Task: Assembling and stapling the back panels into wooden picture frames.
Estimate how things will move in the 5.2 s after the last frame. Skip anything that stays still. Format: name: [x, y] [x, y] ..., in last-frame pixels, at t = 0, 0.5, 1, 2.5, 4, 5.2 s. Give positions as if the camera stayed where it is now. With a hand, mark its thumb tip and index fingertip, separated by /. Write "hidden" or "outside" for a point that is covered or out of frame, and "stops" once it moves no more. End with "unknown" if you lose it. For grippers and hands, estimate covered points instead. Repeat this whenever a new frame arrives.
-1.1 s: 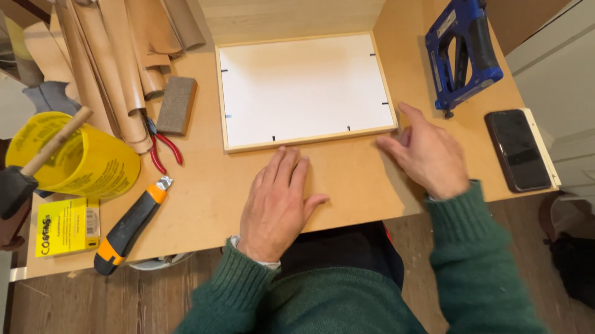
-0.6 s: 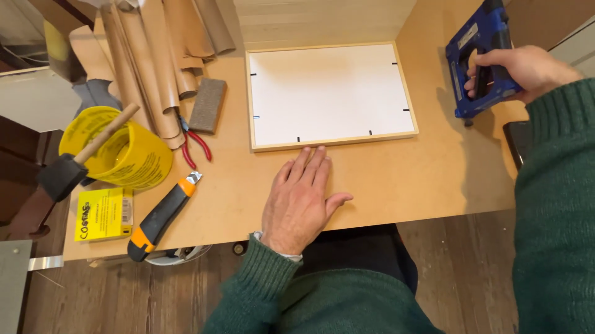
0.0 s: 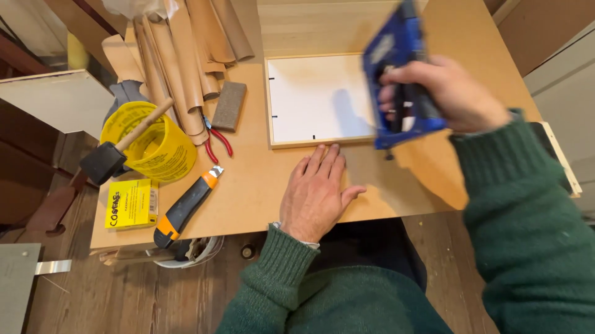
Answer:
blue staple gun: [402, 82] [315, 76] [312, 73] [419, 76] [388, 80] [488, 37]
left hand: [365, 188]/[337, 152] [360, 186]/[335, 152] [362, 185]/[336, 150] [365, 186]/[339, 152] [378, 187]/[351, 153] [380, 184]/[353, 150]
right hand: [399, 72]/[387, 79] [305, 62]/[304, 76] [300, 56]/[302, 71] [416, 58]/[408, 73] [379, 56]/[381, 70] [495, 15]/[490, 25]

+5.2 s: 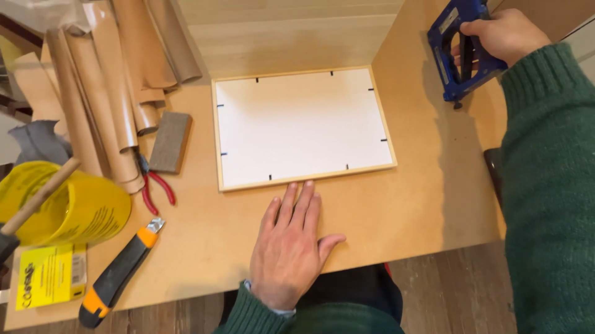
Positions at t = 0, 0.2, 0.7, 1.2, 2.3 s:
wooden picture frame with white back panel: [301, 126] [301, 126] [301, 126] [301, 126] [348, 223]
left hand: [343, 236]/[313, 194] [344, 234]/[314, 193] [340, 232]/[311, 194] [245, 178]/[205, 157] [123, 281]/[121, 251]
right hand: [470, 24]/[465, 34] [462, 13]/[465, 28] outside/[484, 4] [396, 121]/[403, 110] [495, 220]/[501, 195]

